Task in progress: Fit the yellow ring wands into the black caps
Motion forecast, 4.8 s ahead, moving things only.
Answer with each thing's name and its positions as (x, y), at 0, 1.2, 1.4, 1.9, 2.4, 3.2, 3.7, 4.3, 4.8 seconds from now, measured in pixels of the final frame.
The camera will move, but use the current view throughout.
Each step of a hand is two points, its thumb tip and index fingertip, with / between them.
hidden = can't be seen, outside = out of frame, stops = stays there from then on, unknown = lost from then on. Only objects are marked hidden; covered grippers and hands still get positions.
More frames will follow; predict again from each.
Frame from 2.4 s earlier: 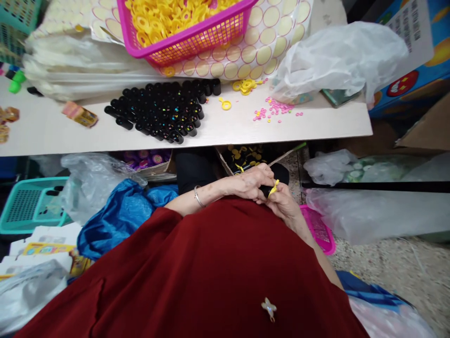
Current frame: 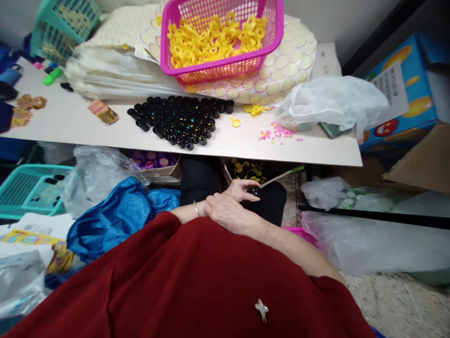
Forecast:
black cap: (253, 192) (251, 146) (250, 144) (254, 150) (253, 146) (254, 144) (255, 147) (258, 150) (259, 152)
yellow ring wand: hidden (255, 148) (254, 146) (254, 149) (253, 146) (256, 143) (271, 144) stops
left hand: (259, 201)/(260, 187) (253, 152)/(259, 145) (253, 145)/(258, 142) (256, 135)/(254, 146) (255, 133)/(247, 145) (256, 152)/(259, 145) (258, 155)/(258, 145) (260, 155)/(263, 150) (262, 158)/(265, 152)

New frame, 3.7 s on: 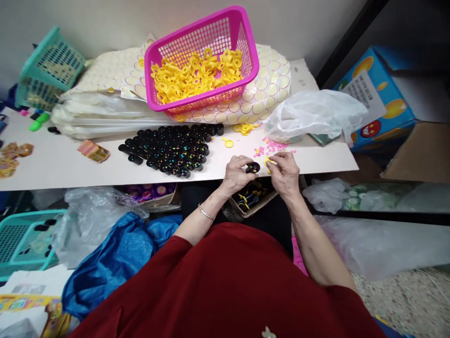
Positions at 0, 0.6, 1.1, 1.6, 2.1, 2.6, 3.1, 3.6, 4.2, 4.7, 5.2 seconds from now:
black cap: (252, 168) (256, 171) (257, 173) (260, 175) (260, 177) (261, 177) (262, 177) (249, 165) (251, 166) stops
yellow ring wand: (268, 163) (269, 162) (269, 162) (269, 162) (269, 162) (269, 162) (269, 162) (269, 162) (254, 163) stops
left hand: (257, 175)/(255, 166) (259, 176)/(261, 171) (262, 179)/(263, 173) (265, 181)/(264, 174) (264, 183)/(265, 175) (262, 184)/(267, 174) (265, 183)/(270, 174) (255, 173)/(253, 161) (253, 171)/(252, 155) (253, 158)/(256, 162) (256, 155)/(254, 163)
right hand: (267, 164)/(266, 161) (267, 173)/(266, 177) (263, 177)/(260, 180) (267, 178)/(266, 182) (268, 177)/(268, 184) (270, 180)/(266, 185) (269, 181)/(264, 183) (265, 162)/(271, 161) (252, 166)/(251, 163) (252, 164)/(250, 160) (254, 156)/(252, 160)

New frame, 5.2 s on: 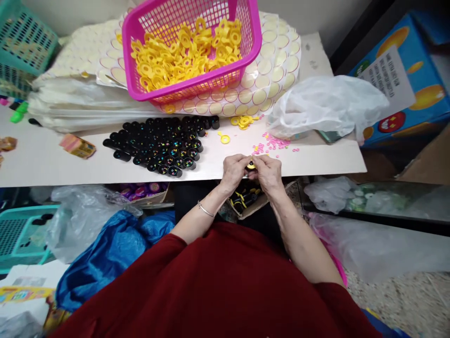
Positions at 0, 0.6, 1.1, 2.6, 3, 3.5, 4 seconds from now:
black cap: (250, 166) (246, 172) (266, 199) hidden hidden hidden hidden
yellow ring wand: (251, 167) (253, 170) (269, 198) hidden hidden hidden hidden
left hand: (253, 156)/(252, 164) (259, 181)/(251, 169) (271, 201)/(267, 198) (203, 148)/(208, 144) (206, 148)/(211, 144) (252, 167)/(247, 151) (249, 168)/(247, 166)
right hand: (251, 157)/(249, 161) (268, 172)/(260, 167) (268, 200)/(261, 185) (275, 156)/(273, 159) (277, 156)/(275, 158) (261, 161)/(260, 164) (247, 161)/(245, 166)

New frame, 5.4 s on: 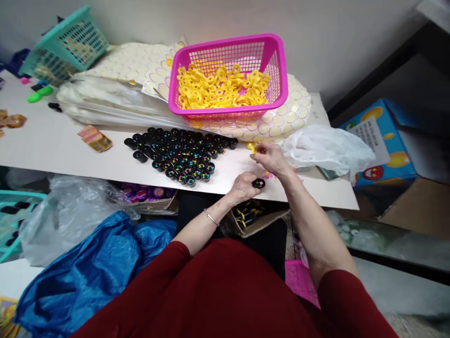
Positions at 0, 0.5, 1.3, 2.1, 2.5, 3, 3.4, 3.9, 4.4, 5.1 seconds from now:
yellow ring wand: (253, 150) (266, 182) (262, 182) (262, 185) (261, 186) (265, 183) (272, 181) (290, 227) (284, 240) (310, 234)
black cap: (259, 183) (257, 182) (258, 184) (259, 187) (260, 189) (260, 188) (266, 186) hidden hidden (299, 230)
left hand: (261, 188)/(259, 185) (262, 187)/(260, 184) (259, 182)/(261, 180) (263, 179)/(263, 183) (266, 176)/(263, 181) (267, 177)/(262, 182) (266, 178)/(262, 184) (285, 218)/(279, 210) (287, 251)/(287, 233) (308, 236)/(298, 227)
right hand: (251, 156)/(251, 153) (262, 185)/(264, 177) (260, 188)/(259, 181) (266, 179)/(260, 180) (263, 177)/(262, 180) (262, 182)/(262, 183) (259, 182)/(262, 182) (292, 232)/(285, 218) (288, 228)/(285, 229) (320, 250)/(304, 217)

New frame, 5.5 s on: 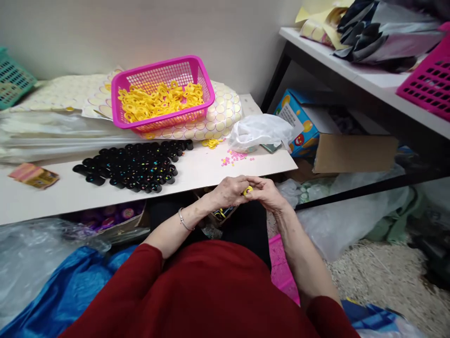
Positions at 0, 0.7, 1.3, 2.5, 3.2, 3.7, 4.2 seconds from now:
black cap: hidden hidden hidden (207, 163) (216, 165) (218, 168) (222, 170)
left hand: (250, 195)/(247, 194) (218, 167)/(218, 165) (205, 148)/(207, 147) (203, 160)/(208, 158) (219, 170)/(219, 163) (222, 176)/(221, 166) (224, 177)/(223, 170)
right hand: (246, 195)/(241, 179) (229, 197)/(228, 192) (253, 159)/(255, 157) (234, 163)/(231, 164) (243, 169)/(241, 172) (241, 170)/(239, 171) (230, 166)/(229, 168)

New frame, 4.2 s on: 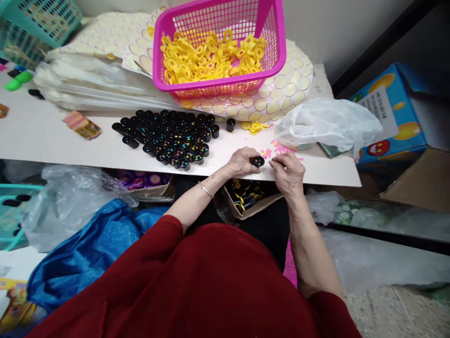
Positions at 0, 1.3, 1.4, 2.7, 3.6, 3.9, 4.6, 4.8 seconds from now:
right hand: (271, 161)/(269, 163) (270, 158)/(269, 160) (269, 159)/(268, 161) (266, 174)/(265, 176) (268, 175)/(265, 175) (262, 160)/(259, 161) (261, 153)/(259, 154) (267, 133)/(265, 135)

